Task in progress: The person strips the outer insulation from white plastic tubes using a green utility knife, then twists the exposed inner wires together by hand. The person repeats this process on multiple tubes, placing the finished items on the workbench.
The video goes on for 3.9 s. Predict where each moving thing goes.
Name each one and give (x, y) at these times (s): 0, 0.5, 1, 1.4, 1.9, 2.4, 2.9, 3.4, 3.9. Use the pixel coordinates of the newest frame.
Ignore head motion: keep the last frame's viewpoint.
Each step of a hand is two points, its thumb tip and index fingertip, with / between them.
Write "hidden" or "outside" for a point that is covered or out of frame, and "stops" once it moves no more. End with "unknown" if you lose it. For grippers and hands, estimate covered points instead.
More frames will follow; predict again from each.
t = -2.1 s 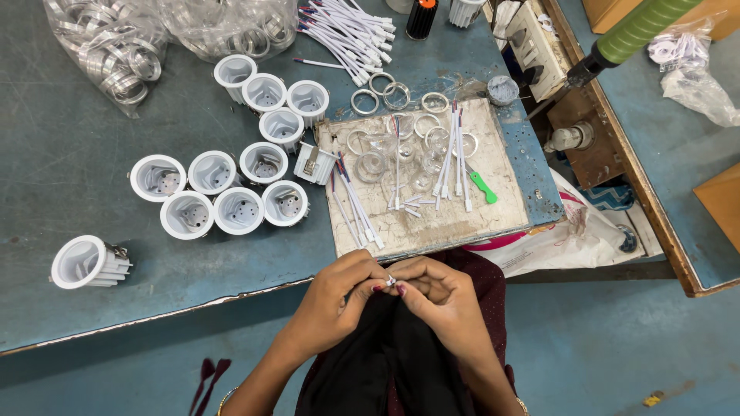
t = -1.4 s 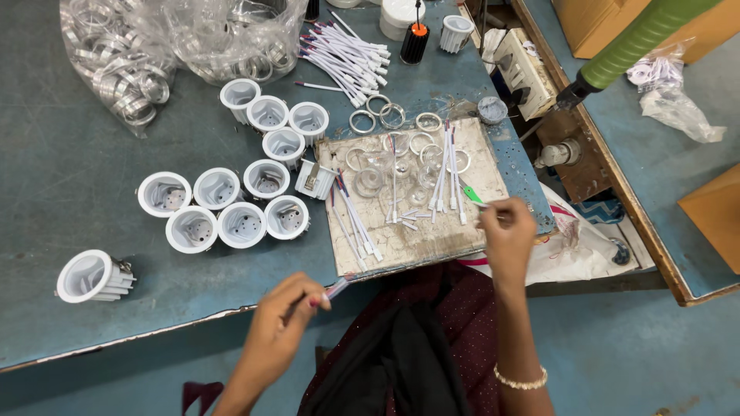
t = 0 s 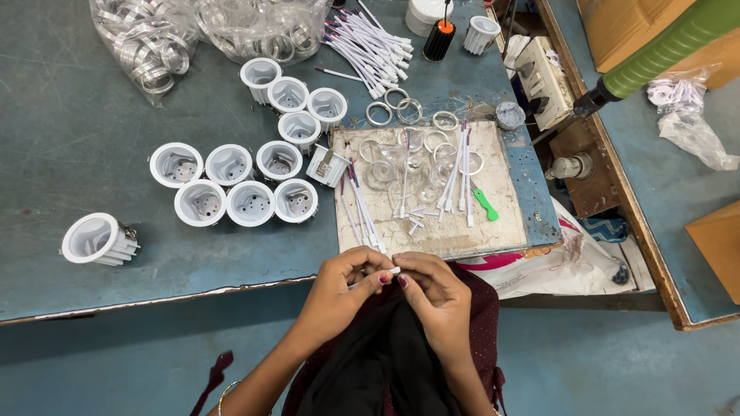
white cable with connector and coloured wires: (376, 274) (363, 286) (358, 305) (356, 304) (360, 317) (364, 321) (364, 323) (360, 327) (341, 258)
short white insulation piece: hidden hidden (392, 325) (391, 308) (392, 320) (393, 332) (393, 342) (422, 388) (433, 214)
left hand: (388, 276)/(391, 272) (383, 287)/(377, 282) (378, 320)/(373, 312) (375, 311)/(368, 301) (376, 331)/(369, 320) (379, 334)/(374, 326) (377, 337)/(376, 329) (365, 339)/(372, 334) (347, 256)/(358, 252)
right hand: (403, 280)/(400, 262) (392, 292)/(396, 282) (396, 319)/(389, 317) (392, 321)/(395, 304) (390, 335)/(391, 326) (395, 339)/(393, 333) (397, 346)/(387, 348) (411, 373)/(416, 402) (437, 216)/(431, 204)

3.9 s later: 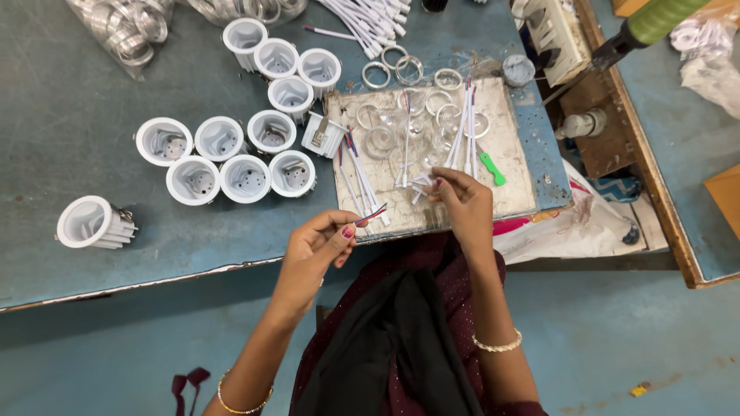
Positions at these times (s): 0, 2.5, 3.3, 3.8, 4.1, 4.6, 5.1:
white cable with connector and coloured wires: (343, 231) (368, 160) stops
white cable with connector and coloured wires: (460, 139) (466, 147) (393, 207) (407, 205) (422, 228) (411, 237) (417, 252)
green utility knife: (490, 166) (490, 166) (490, 166) (489, 163) (495, 168) (536, 205) (454, 279)
left hand: (349, 229)/(360, 224) outside (400, 199)/(417, 190) (400, 212)/(425, 206) (414, 236)/(435, 230) (411, 242)/(414, 232) (430, 257)/(431, 244)
right hand: (441, 183)/(435, 171) (464, 173)/(461, 176) (406, 233)/(402, 223) (485, 165)/(502, 157) (489, 169)/(500, 167) (535, 199)/(531, 190) (452, 270)/(448, 270)

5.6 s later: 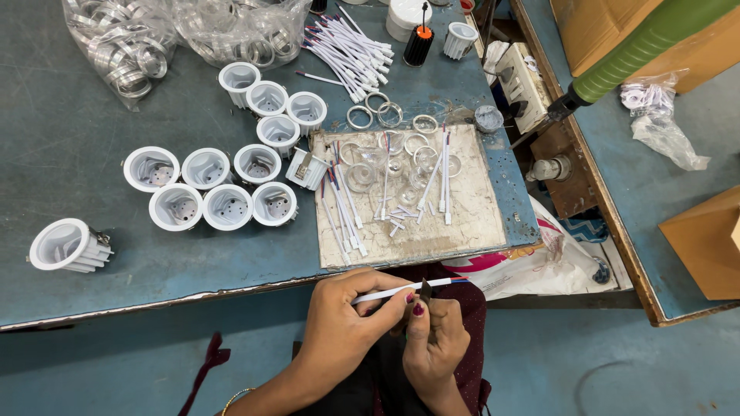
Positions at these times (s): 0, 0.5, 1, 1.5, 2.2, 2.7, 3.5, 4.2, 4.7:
white cable with connector and coloured wires: (391, 292) (388, 294) (385, 302) (384, 307) (383, 301) (381, 297) (381, 294) (378, 296) (374, 295)
green utility knife: (421, 310) (417, 313) (416, 321) (418, 331) (419, 326) (408, 314) (405, 310) (405, 315) (403, 320)
left hand: (408, 297)/(409, 286) (406, 298)/(407, 288) (403, 305)/(410, 303) (400, 313)/(405, 299) (400, 306)/(398, 294) (397, 302)/(395, 290) (394, 299)/(386, 293) (389, 294)/(385, 316) (393, 293)/(378, 319)
right hand: (418, 307)/(415, 310) (419, 307)/(416, 312) (420, 311)/(414, 320) (423, 314)/(416, 328) (419, 307)/(417, 323) (411, 303)/(404, 307) (410, 299)/(401, 305) (409, 302)/(400, 313) (408, 303)/(400, 317)

